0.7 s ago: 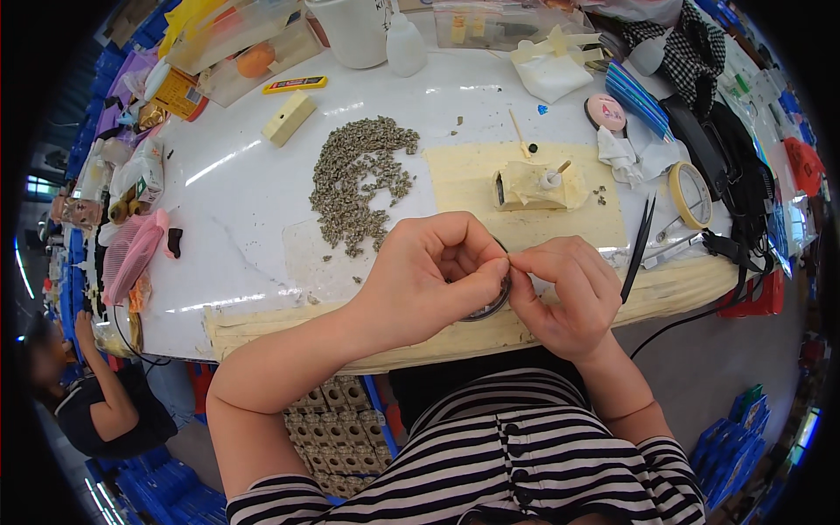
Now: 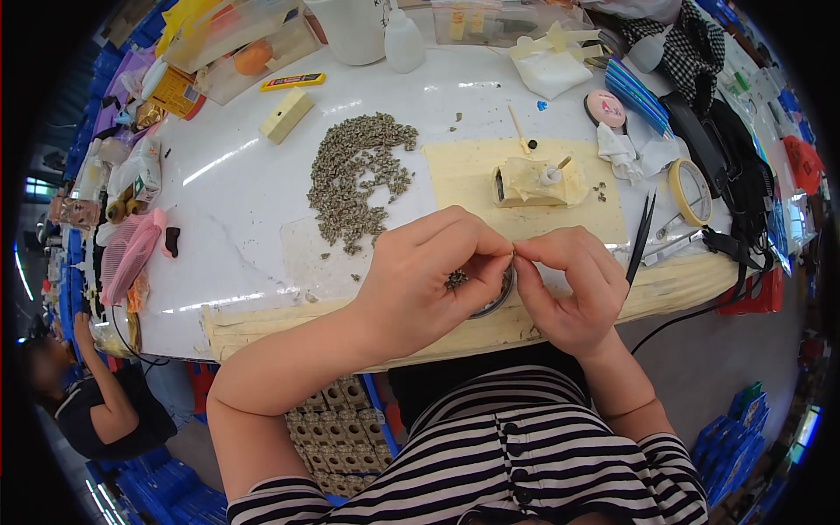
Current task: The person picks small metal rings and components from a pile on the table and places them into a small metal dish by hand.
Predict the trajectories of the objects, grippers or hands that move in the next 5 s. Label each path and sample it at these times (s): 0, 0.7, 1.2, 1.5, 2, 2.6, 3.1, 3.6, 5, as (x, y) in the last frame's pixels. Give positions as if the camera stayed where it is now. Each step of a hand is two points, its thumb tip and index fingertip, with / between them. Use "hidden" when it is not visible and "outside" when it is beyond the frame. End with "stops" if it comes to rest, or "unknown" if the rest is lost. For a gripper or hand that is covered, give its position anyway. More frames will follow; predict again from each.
left hand: (495, 262)/(500, 251) (501, 260)/(494, 265) (499, 265)/(491, 260) (499, 266)/(493, 260) (501, 263)/(493, 262) (481, 255)/(503, 243) (484, 261)/(494, 254) (486, 261)/(489, 255) (494, 269)/(488, 268)

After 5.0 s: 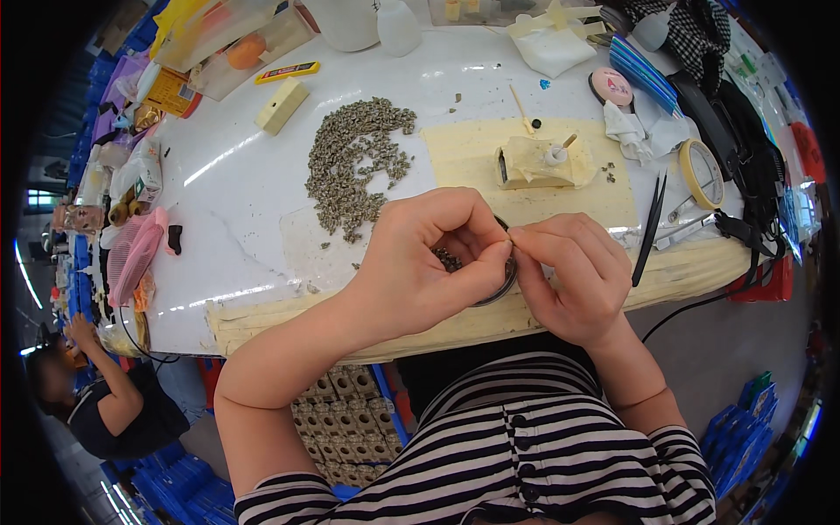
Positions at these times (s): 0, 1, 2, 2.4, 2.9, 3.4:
left hand: (499, 255)/(492, 254) (503, 259)/(501, 252) (508, 240)/(499, 243) (510, 255)/(501, 257) stops

